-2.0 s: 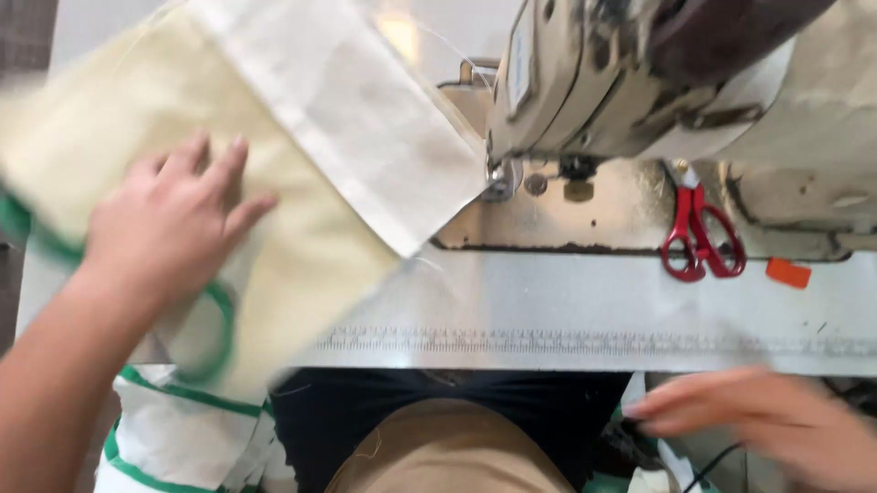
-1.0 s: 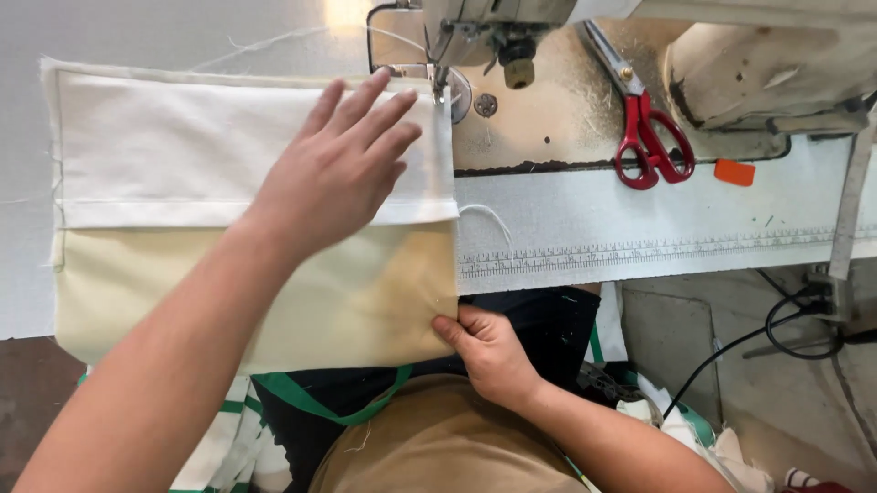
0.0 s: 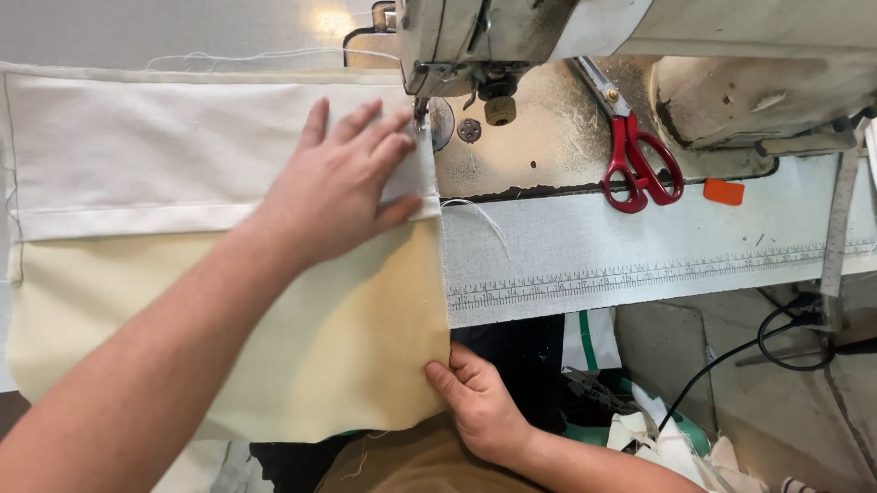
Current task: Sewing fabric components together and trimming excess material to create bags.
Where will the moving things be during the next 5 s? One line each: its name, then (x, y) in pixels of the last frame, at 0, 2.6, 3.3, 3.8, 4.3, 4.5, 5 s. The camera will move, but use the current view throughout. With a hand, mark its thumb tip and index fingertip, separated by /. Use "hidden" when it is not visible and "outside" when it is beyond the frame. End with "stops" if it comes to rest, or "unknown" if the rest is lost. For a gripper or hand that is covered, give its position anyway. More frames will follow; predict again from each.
cream fabric bag panel with green handle: (226, 253) (35, 170) (110, 323) (43, 284) (81, 228) (62, 232) (101, 267)
red-handled scissors: (626, 134) (626, 134) (575, 239) (342, 256) (461, 349) (467, 385) (423, 405)
left hand: (426, 204)/(416, 140) (276, 115)/(229, 26) (303, 208)/(245, 145) (290, 247)/(245, 163) (207, 130)/(154, 44) (287, 188)/(239, 79) (346, 294)/(280, 194)
right hand: (431, 368)/(408, 349) (719, 187)/(708, 169) (592, 262)/(589, 293) (395, 290)/(425, 325) (485, 409)/(496, 399) (502, 434)/(519, 432) (449, 457)/(456, 437)

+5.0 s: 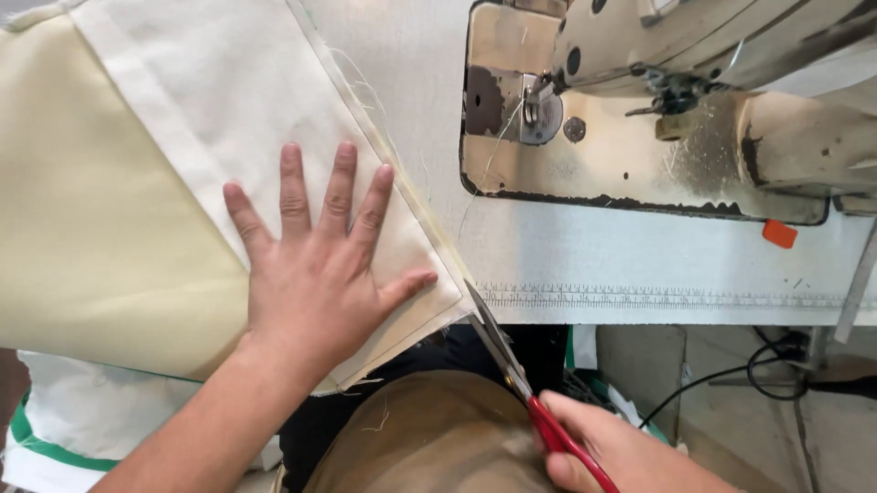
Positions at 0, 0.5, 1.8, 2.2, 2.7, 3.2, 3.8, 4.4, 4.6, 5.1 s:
cream fabric bag panel with green handle: (192, 205) (176, 202) (177, 217) (163, 237) (163, 236) (160, 234) (147, 240) (71, 195) (150, 100) (87, 203)
red-handled scissors: (532, 403) (517, 371) (497, 367) (520, 399) (490, 363) (471, 336) (429, 295) (572, 324) (701, 231) (736, 178)
left hand: (436, 275)/(385, 158) (439, 295)/(377, 164) (412, 294)/(345, 149) (396, 293)/(326, 161) (401, 285)/(314, 154) (400, 288)/(312, 153) (397, 290)/(303, 150) (270, 126)/(136, 6) outside (265, 38)/outside
right hand: (535, 453)/(509, 428) (498, 431)/(545, 426) (470, 441)/(540, 421) (509, 478)/(561, 452) (467, 441)/(531, 419) (450, 418)/(514, 396) (429, 357)/(458, 362) (573, 365)/(563, 348) (651, 269)/(678, 302) (574, 154)/(576, 149)

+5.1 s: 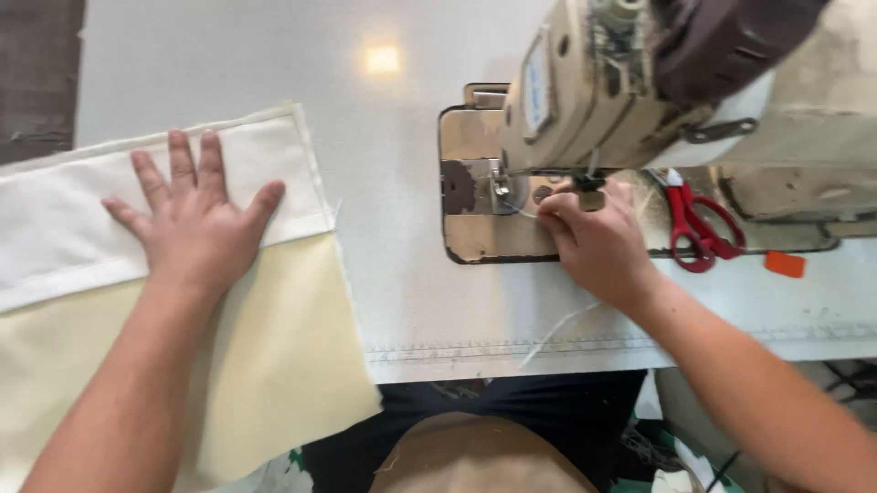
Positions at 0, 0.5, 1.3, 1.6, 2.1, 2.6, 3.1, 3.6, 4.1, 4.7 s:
cream fabric bag panel with green handle: (171, 301) (204, 224) (107, 342) outside (297, 290) (305, 299) (308, 301) (301, 310) (291, 304) (317, 326)
left hand: (284, 173)/(214, 124) (265, 97)/(175, 55) outside outside (430, 156)/(418, 149) (438, 169)/(426, 146) (480, 245)/(469, 188) unknown
right hand: (544, 216)/(546, 211) (639, 174)/(663, 205) (393, 377)/(329, 380) outside (469, 415)/(461, 402) (445, 430)/(436, 416) (444, 430)/(440, 416) (464, 398)/(444, 402) (463, 433)/(447, 454) (458, 439)/(452, 426)

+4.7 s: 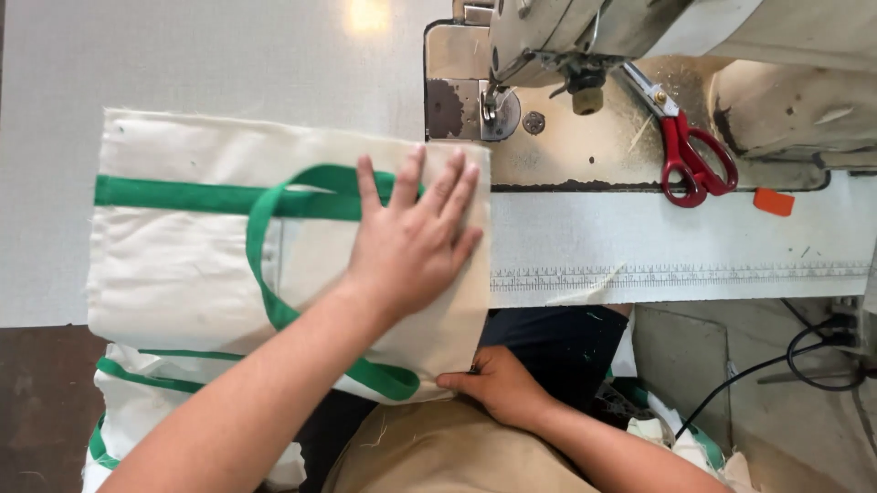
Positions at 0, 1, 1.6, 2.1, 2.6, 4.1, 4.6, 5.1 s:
cream fabric bag panel with green handle: (290, 253) (309, 222) (305, 211) (301, 210) (305, 216) (306, 208) (301, 218) (294, 213)
left hand: (482, 223)/(473, 157) (369, 207)/(339, 137) (479, 188)/(479, 150) (483, 199)/(477, 157) (484, 204)/(479, 153) (484, 190)/(476, 130) (488, 207)/(481, 130) (486, 197)/(480, 120)
right hand: (440, 376)/(434, 365) (473, 239)/(480, 173) (479, 221)/(486, 163) (540, 135)/(524, 118) (495, 150)/(500, 136) (492, 163)/(500, 124) (508, 109)/(509, 87) (542, 64)/(554, 60)

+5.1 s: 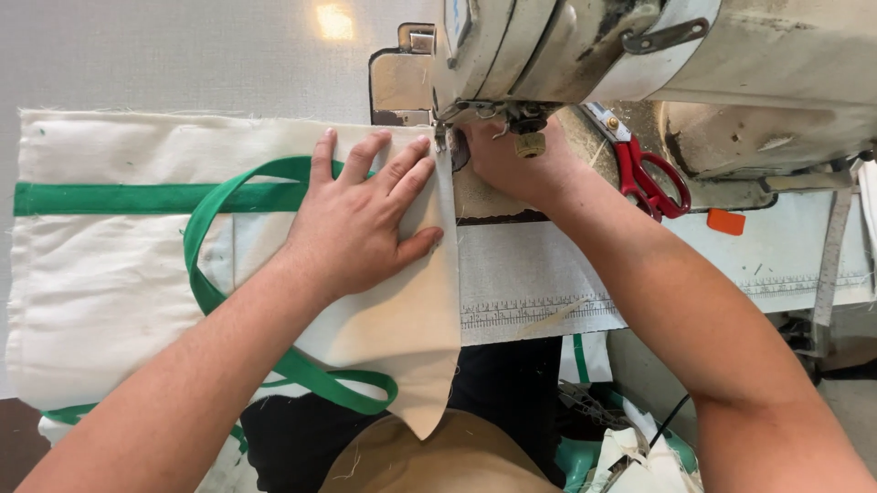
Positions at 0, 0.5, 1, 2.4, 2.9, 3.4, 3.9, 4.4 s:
cream fabric bag panel with green handle: (236, 260) (241, 268) (255, 308) (254, 218) (266, 236) (264, 211) (262, 154) (256, 141)
left hand: (442, 231)/(432, 152) (444, 207)/(428, 125) (443, 360)/(443, 306) (453, 260)/(440, 164) (428, 310)/(430, 285) (445, 333)/(448, 250) (446, 270)/(445, 174) (445, 267)/(435, 161)
right hand: (495, 91)/(506, 87) (524, 309)/(497, 315) (441, 394)/(436, 390) (447, 300)/(456, 257) (479, 378)/(470, 361) (466, 385)/(465, 353) (454, 336)/(461, 286) (456, 327)/(451, 283)

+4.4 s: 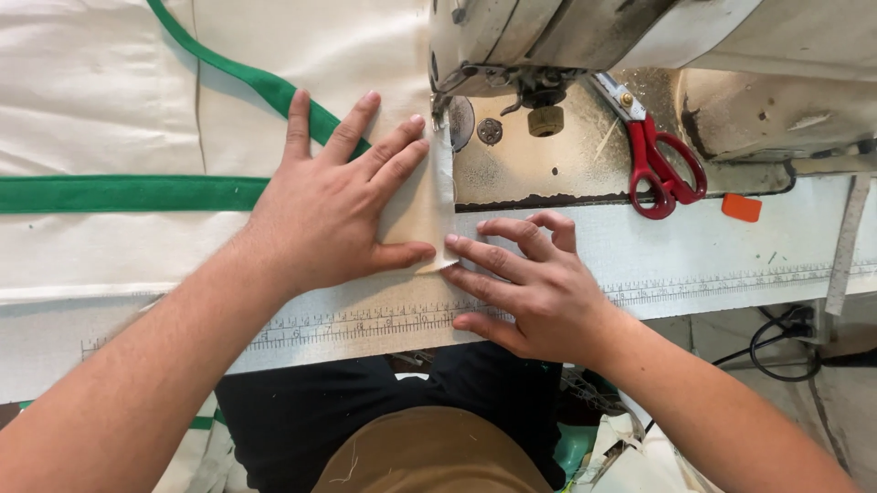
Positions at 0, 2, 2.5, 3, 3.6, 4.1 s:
cream fabric bag panel with green handle: (219, 110) outside outside outside outside outside
red-handled scissors: (644, 137) (644, 137) (644, 137) (644, 137) (631, 210) (432, 329)
left hand: (439, 254)/(428, 136) (424, 68)/outside (422, 58)/outside (269, 37)/outside (298, 209)/(213, 115) (305, 303)/(225, 200)

